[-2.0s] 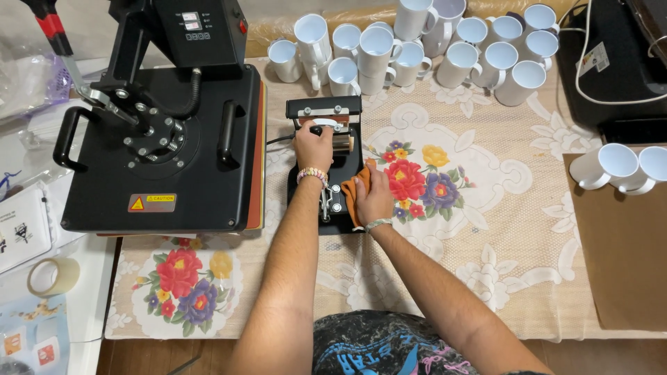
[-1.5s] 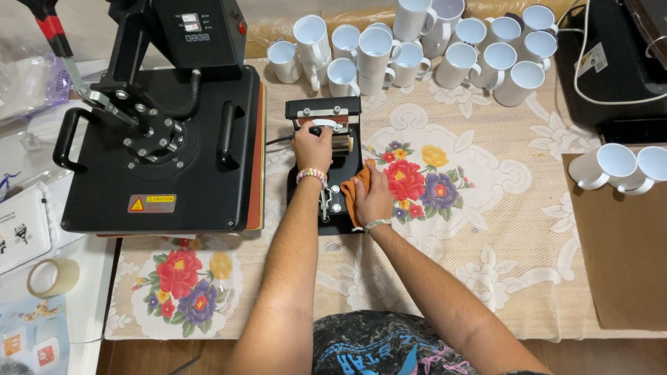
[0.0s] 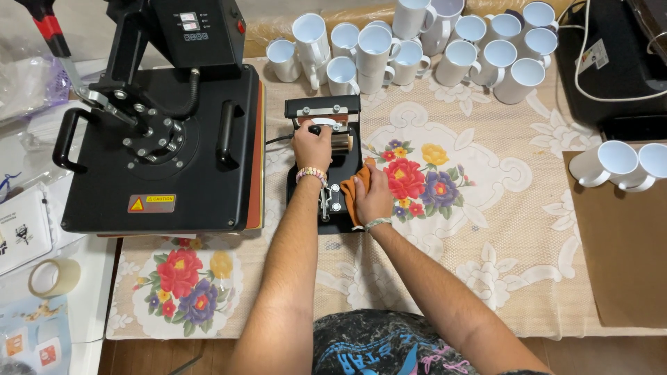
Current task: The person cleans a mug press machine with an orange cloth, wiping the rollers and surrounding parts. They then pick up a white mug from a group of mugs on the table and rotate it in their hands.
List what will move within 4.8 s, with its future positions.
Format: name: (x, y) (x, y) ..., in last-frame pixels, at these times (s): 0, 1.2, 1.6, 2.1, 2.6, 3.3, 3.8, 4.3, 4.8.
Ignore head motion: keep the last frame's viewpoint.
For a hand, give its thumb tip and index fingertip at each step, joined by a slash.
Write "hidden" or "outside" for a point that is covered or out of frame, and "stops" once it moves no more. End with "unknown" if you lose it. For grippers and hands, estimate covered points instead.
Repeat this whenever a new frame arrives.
right hand: (355, 176)/(367, 164) (356, 177)/(378, 156) (355, 177)/(364, 163) (356, 177)/(377, 157) (354, 177)/(369, 160) (355, 178)/(378, 157) (355, 177)/(365, 163) (354, 177)/(366, 163) (355, 177)/(376, 158)

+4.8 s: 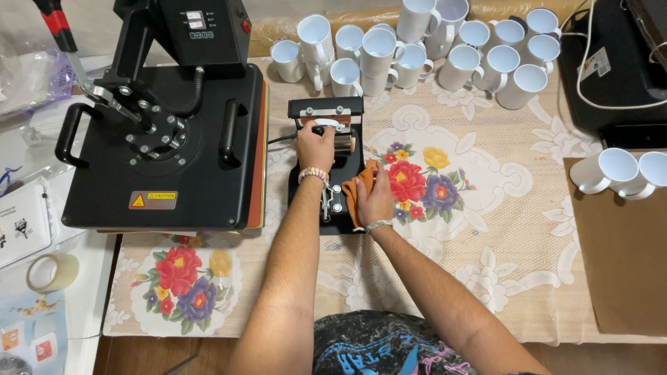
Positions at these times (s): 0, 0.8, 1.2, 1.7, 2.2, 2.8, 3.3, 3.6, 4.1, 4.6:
right hand: (357, 179)/(378, 161) (357, 179)/(380, 159) (356, 180)/(375, 161) (356, 179)/(367, 165) (356, 180)/(385, 158) (354, 179)/(365, 164) (357, 176)/(367, 158) (357, 177)/(363, 160) (357, 178)/(362, 162) (354, 181)/(363, 166)

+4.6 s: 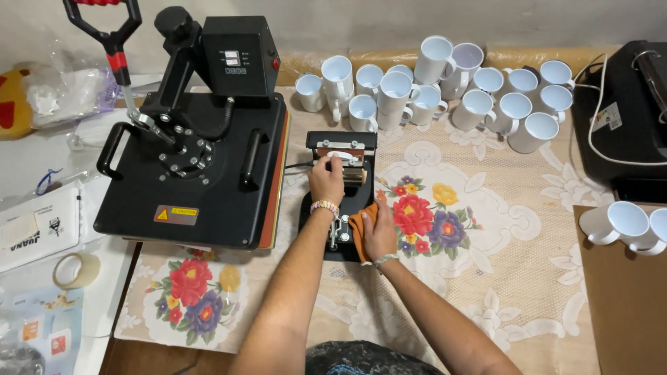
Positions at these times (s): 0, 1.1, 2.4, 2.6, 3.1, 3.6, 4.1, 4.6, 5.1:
white mug: (338, 78) (338, 76) (426, 131) stops
white mug: (394, 93) (394, 93) (394, 93) (394, 93) (414, 77) (465, 138) (455, 132) stops
white mug: (434, 59) (434, 59) (434, 59) (434, 59) (434, 59) (434, 59) (434, 59) (439, 52) (506, 63)
left hand: (334, 155)/(337, 161) (335, 151)/(336, 165) (335, 152)/(338, 169) (335, 153)/(339, 171) (336, 153)/(338, 171) (336, 155)/(338, 175) (339, 157)/(344, 176) stops
right hand: (365, 211)/(374, 198) (335, 83)/(334, 91) (426, 144)/(425, 149) (417, 109)/(417, 100) (419, 96)/(424, 93) (464, 149)/(469, 146) (454, 114)/(450, 109) (439, 60)/(435, 61) (501, 83)/(506, 76)

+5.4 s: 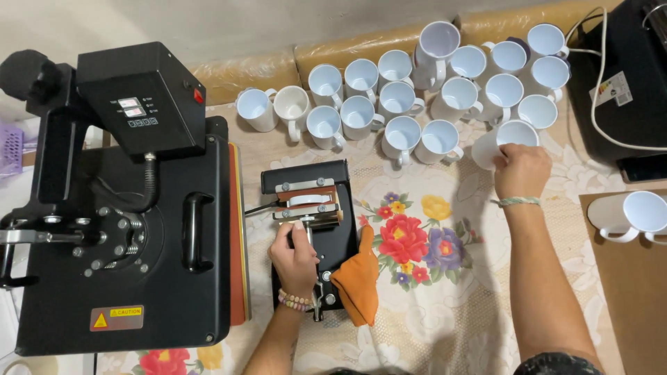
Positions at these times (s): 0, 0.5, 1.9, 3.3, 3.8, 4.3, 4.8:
white mug: (504, 145) (485, 142) (480, 152) stops
large paper-wrapped white mug: (435, 54) (435, 54) (433, 55) (483, 114) (455, 300) outside outside
black mug press lever: (292, 244) (289, 240) (288, 248) (284, 245) (292, 272) stops
left hand: (296, 223)/(307, 243) (294, 221)/(306, 241) (293, 230)/(304, 248) (292, 228)/(288, 228) (391, 317)/(379, 281) outside outside
right hand: (501, 158)/(500, 156) (474, 157)/(480, 141) (425, 80)/(441, 54) (477, 141)/(498, 141) (480, 315)/(489, 281) outside/(471, 315) outside/(477, 332)

